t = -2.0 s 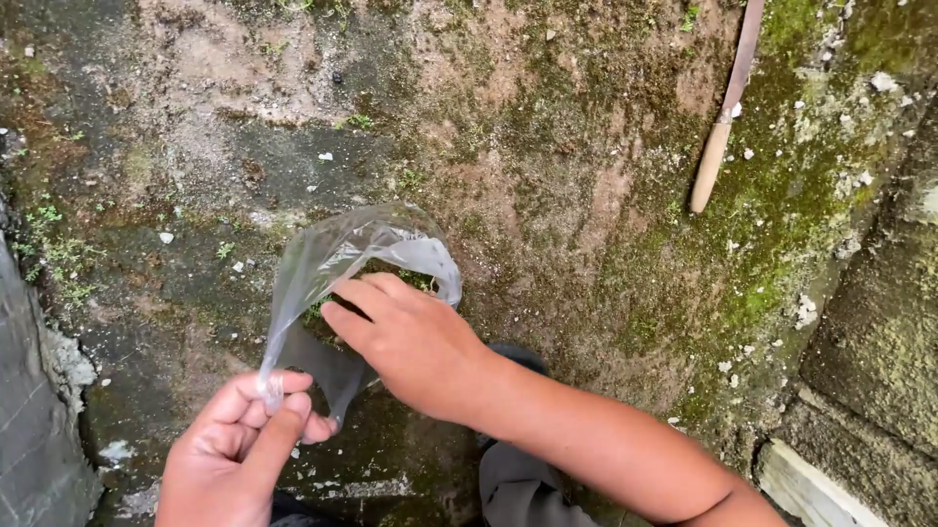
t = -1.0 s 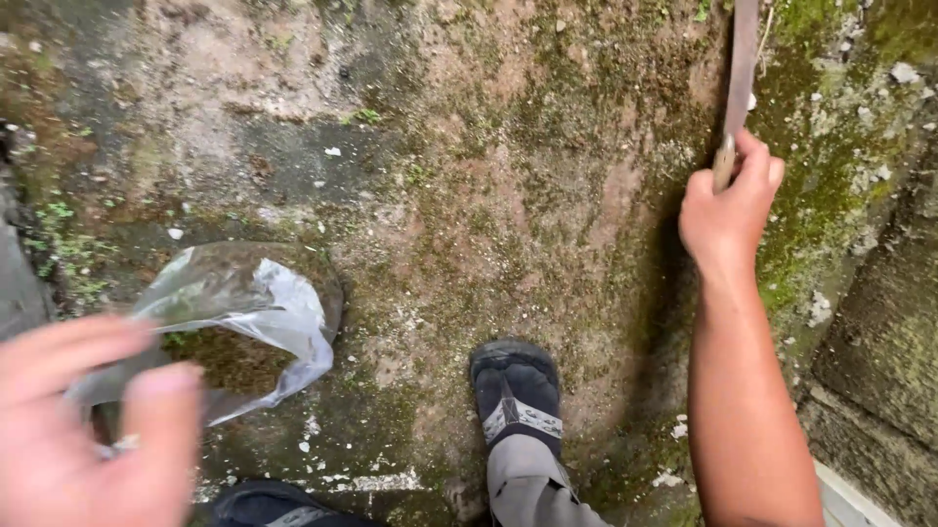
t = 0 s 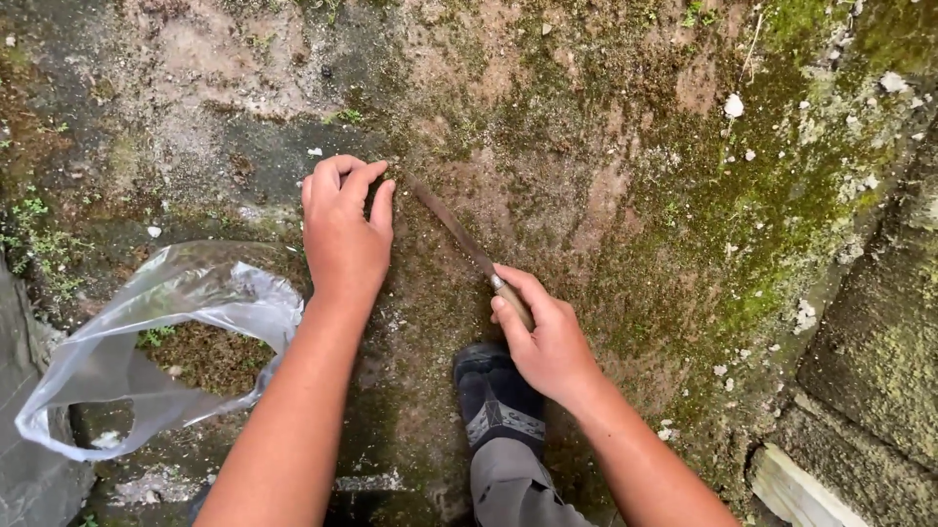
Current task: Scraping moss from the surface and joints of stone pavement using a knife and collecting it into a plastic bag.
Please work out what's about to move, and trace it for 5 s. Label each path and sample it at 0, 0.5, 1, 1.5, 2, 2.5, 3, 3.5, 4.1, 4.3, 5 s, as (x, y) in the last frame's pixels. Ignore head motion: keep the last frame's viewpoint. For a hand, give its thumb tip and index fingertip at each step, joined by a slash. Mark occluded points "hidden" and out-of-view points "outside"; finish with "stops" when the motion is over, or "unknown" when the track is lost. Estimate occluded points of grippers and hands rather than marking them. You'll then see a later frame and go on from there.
wooden-handled knife: (469, 246) (469, 240) (478, 233) (481, 236) (481, 240) (485, 236) (485, 244) (516, 226) (507, 207) (511, 197) (517, 178)
left hand: (386, 181)/(381, 170) (385, 185)/(382, 184) (394, 190)/(382, 175) (399, 179)/(396, 173) (402, 177)/(398, 183) (396, 180)/(395, 182) (386, 181)/(387, 187) (255, 333)/(258, 346) (232, 378)/(198, 405) (227, 393)/(210, 400) (350, 145)/(316, 102)
right hand: (499, 305)/(492, 271) (494, 299)/(488, 266) (504, 291)/(498, 255) (506, 298)/(501, 255) (505, 299)/(505, 256) (507, 299)/(503, 257) (506, 300)/(504, 258) (538, 284)/(540, 249) (522, 270)/(532, 227) (523, 261)/(532, 218) (543, 233)/(551, 199)

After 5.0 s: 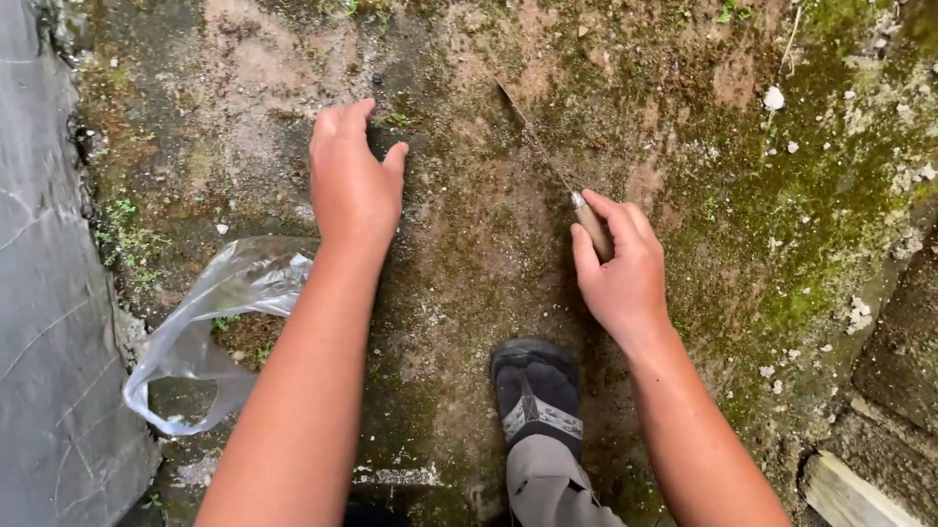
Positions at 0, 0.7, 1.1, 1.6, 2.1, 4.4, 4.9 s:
wooden-handled knife: (554, 170) (554, 168) (551, 169) (547, 170) (548, 173) (521, 188) (521, 188)
small green moss tuft: (396, 120) (396, 120) (397, 117) (390, 168) (382, 232) hidden hidden
left hand: (395, 146)/(364, 106) (378, 120)/(378, 126) (404, 126)/(386, 107) (388, 117)/(390, 126) (371, 226)/(364, 248) (462, 280)/(442, 242) (461, 280)/(441, 242)

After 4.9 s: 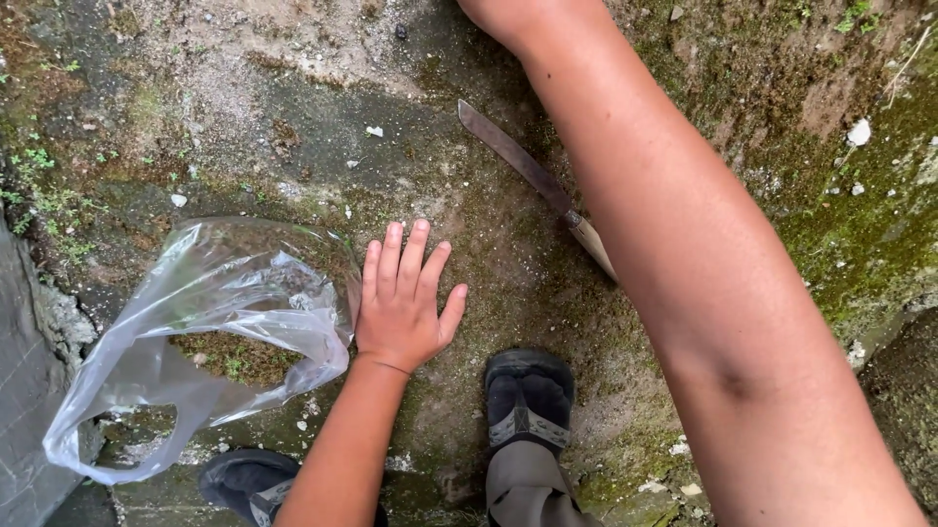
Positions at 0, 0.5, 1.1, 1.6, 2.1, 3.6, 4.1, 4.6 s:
left hand: (463, 287)/(446, 242) (405, 278)/(374, 241) (436, 293)/(411, 247) (444, 307)/(410, 264) (445, 315)/(419, 271) (455, 276)/(424, 223) stops

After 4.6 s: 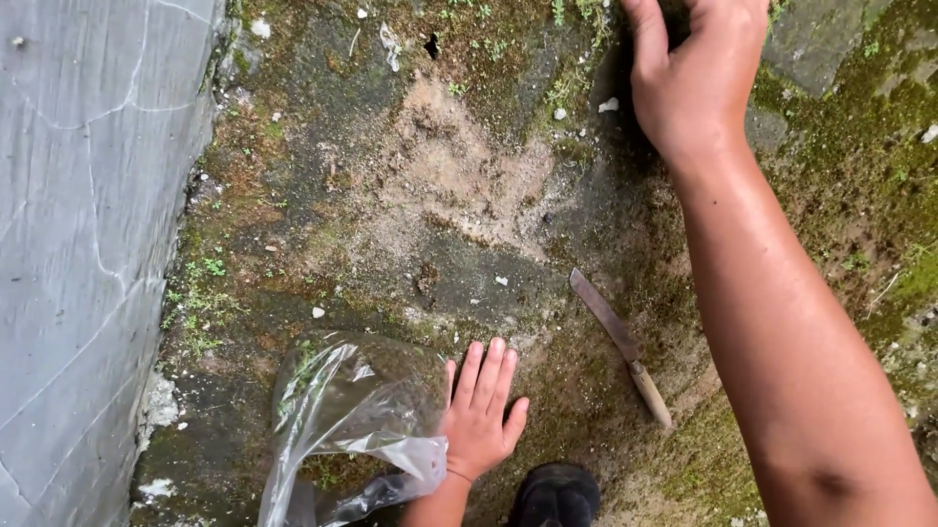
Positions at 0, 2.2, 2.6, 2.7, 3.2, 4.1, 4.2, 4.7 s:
clear plastic bag: (352, 429) (352, 429) (352, 429) (352, 429) (352, 429) (352, 429) (352, 429) (348, 494)
left hand: (528, 402)/(511, 355) (526, 400)/(509, 353) (525, 400)/(509, 352) (525, 400)/(509, 352) (534, 410)/(520, 354) outside outside outside
right hand: outside/(644, 4) outside outside outside/(684, 16) (493, 447)/(476, 448) outside outside/(424, 522) outside

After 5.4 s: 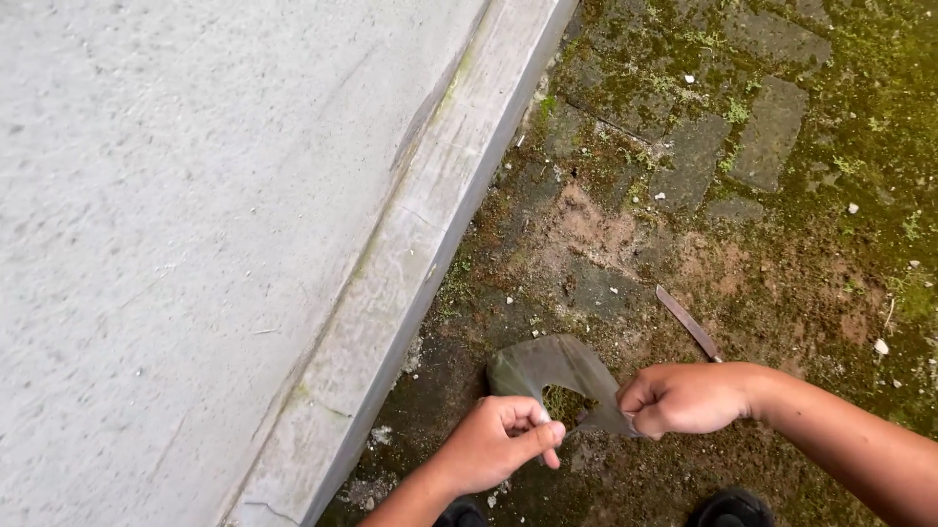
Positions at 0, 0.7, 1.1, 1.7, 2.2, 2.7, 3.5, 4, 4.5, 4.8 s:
clear plastic bag: (557, 381) (526, 415) (507, 407) (519, 427) (495, 422) (519, 418) stops
wooden-handled knife: (699, 335) (699, 335) (699, 335) (699, 335) (699, 335) (699, 335) (672, 314) (555, 328) (541, 322) (539, 320)
left hand: (562, 432)/(556, 448) (489, 437)/(491, 451) (477, 420)/(479, 424) (479, 423)/(484, 435) (482, 421)/(485, 433) (441, 395)/(462, 415) (481, 338)/(474, 308) (483, 331)/(471, 292) (484, 328)/(477, 286) (478, 335)/(473, 295)
right hand: (647, 431)/(659, 438) (510, 303)/(510, 294) (542, 426)/(536, 430) (452, 313)/(457, 268) (435, 311)/(446, 283) (641, 288)/(646, 274) (667, 348)/(674, 341) (572, 359)/(566, 352) (559, 352)/(551, 346) (555, 356)/(550, 343)

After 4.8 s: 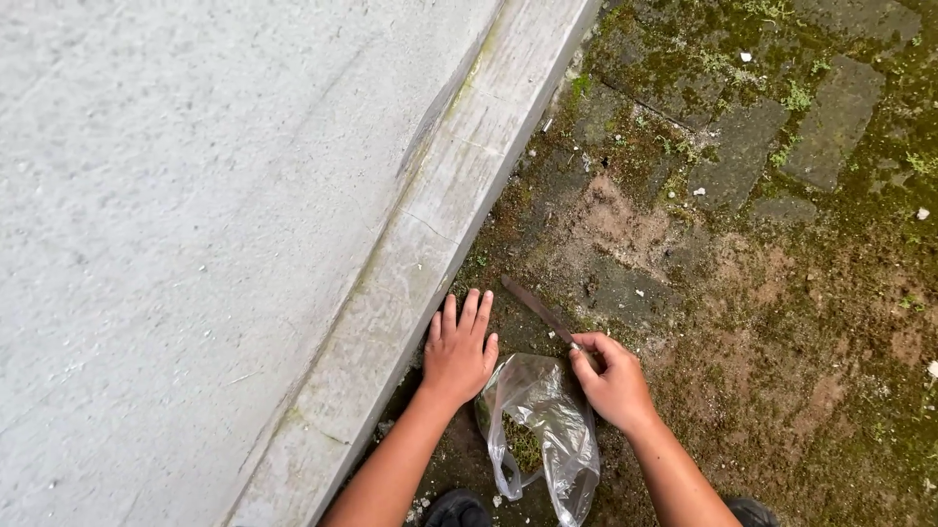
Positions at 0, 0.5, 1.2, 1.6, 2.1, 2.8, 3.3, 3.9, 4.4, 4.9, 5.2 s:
wooden-handled knife: (558, 328) (538, 330) (523, 350) (524, 348) (513, 352) (505, 358) (510, 350) (504, 354) (499, 362) (522, 359) (525, 370)
left hand: (492, 338)/(488, 294) (489, 350)/(466, 308) (467, 457)/(457, 412) (476, 382)/(461, 347) (485, 377)/(461, 336) (491, 374)/(461, 333) (488, 380)/(454, 338) (481, 376)/(456, 337) (480, 377)/(456, 339) (481, 373)/(467, 335) (480, 366)/(462, 322)
right hand: (572, 367)/(568, 352) (550, 349)/(545, 337) (544, 367)/(535, 327) (543, 360)/(537, 326) (533, 373)/(524, 346) (521, 374)/(518, 347) (526, 369)/(521, 345) (522, 379)/(518, 351) (520, 386)/(517, 357) (542, 388)/(539, 354) (557, 391)/(546, 361)

